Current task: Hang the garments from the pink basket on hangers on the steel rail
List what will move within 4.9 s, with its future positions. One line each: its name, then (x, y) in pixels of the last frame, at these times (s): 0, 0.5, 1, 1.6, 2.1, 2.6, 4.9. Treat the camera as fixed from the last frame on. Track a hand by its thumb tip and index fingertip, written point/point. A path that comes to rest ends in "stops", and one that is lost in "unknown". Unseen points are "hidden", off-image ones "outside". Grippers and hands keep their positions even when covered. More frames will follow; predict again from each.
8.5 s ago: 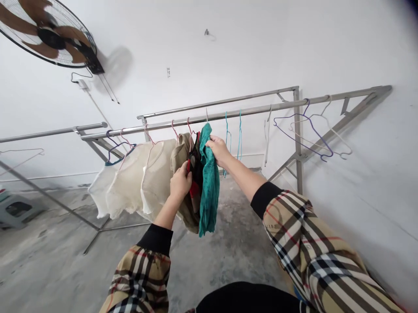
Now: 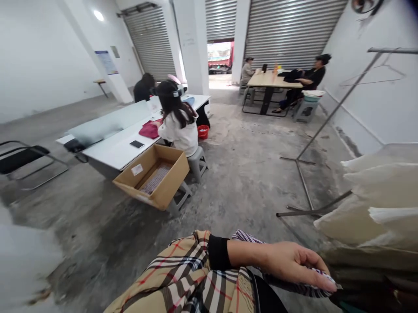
purple and white striped shirt: (287, 274) outside (296, 290) (290, 243) (254, 225) (271, 234) (287, 278)
light blue wire hanger: hidden hidden (347, 298) (350, 251) (351, 312) (318, 280) outside
left hand: (342, 301)/(326, 289) outside (279, 245)/(277, 242) (283, 220)/(281, 226) (264, 196)/(269, 204) (299, 266)/(302, 265) (287, 236)/(279, 240)

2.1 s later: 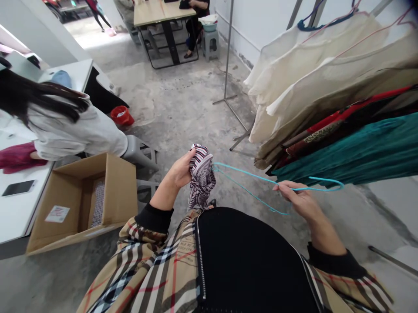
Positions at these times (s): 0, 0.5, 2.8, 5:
purple and white striped shirt: (201, 178) (215, 174) (231, 198) (210, 189)
light blue wire hanger: (268, 185) (248, 182) (277, 197) (240, 174)
left hand: (197, 149)/(203, 153) (237, 182)/(241, 179) (210, 173)/(212, 179) (211, 180)/(215, 174)
right hand: (279, 186)/(273, 191) (242, 173)/(241, 181) (273, 190)/(263, 194) unknown

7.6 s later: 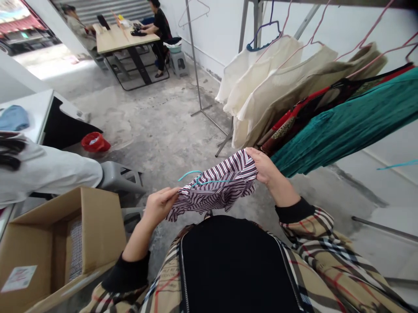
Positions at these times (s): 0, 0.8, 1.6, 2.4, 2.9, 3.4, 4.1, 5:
purple and white striped shirt: (216, 185) (217, 189) (226, 192) (216, 182) (215, 184) (213, 186) (220, 186) (228, 175)
light blue wire hanger: (206, 180) (211, 172) (218, 176) (203, 168) (199, 169) (211, 172) (225, 165) (238, 159)
left hand: (178, 195)/(182, 191) (192, 180)/(193, 179) (195, 180)/(200, 175) (182, 174)/(185, 171) (179, 173)/(183, 171) (186, 175)/(190, 174) (187, 169)/(184, 156) (201, 151)/(200, 146)
right hand: (242, 149)/(245, 154) (234, 176)/(228, 173) (242, 172)/(236, 171) (244, 167)/(240, 172) (248, 173)/(243, 167) (248, 164)/(239, 168) (250, 173)/(244, 173) (263, 172)/(258, 168)

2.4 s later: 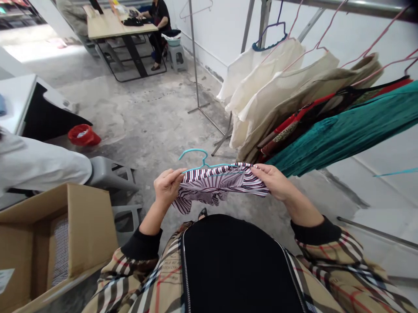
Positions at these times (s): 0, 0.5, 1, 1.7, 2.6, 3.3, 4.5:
purple and white striped shirt: (219, 184) (217, 186) (217, 189) (223, 188) (231, 177) (249, 168) (276, 183)
light blue wire hanger: (206, 169) (201, 170) (214, 174) (228, 167) (242, 161) (255, 138) (289, 159)
left hand: (183, 175)/(186, 171) (180, 173)/(184, 172) (187, 176)/(191, 175) (189, 170)/(186, 155) (204, 152)/(203, 146) (222, 128)/(220, 129) (251, 140)/(250, 140)
right hand: (249, 170)/(243, 175) (252, 176)/(246, 169) (255, 167)/(244, 171) (254, 176)/(247, 175) (267, 175)/(262, 171) (320, 183)/(301, 176) (352, 222)/(341, 218)

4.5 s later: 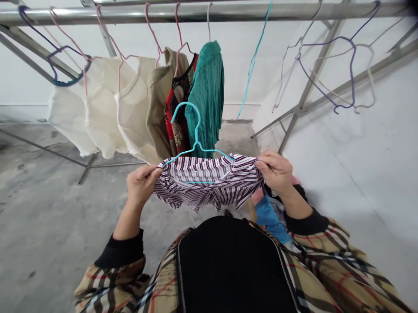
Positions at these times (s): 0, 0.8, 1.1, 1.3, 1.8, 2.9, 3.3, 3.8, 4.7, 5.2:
purple and white striped shirt: (209, 183) (235, 180) (247, 184) (246, 180) (244, 181) (261, 179) (254, 186) (251, 186) (254, 183) (270, 177)
light blue wire hanger: (197, 158) (229, 162) (237, 163) (239, 165) (244, 164) (261, 157) (245, 171) (262, 164) (252, 161) (278, 144)
left hand: (161, 169)/(162, 168) (193, 163)/(195, 159) (206, 157)/(204, 163) (194, 146)/(197, 154) (204, 166)/(202, 168) (211, 150)/(214, 149) (224, 150)/(225, 162) (204, 159)/(207, 151) (232, 161)/(235, 151) (212, 147)/(204, 140)
right hand: (255, 164)/(251, 165) (281, 177)/(270, 177) (290, 179)/(279, 178) (290, 179)/(280, 179) (292, 178)/(284, 178) unknown

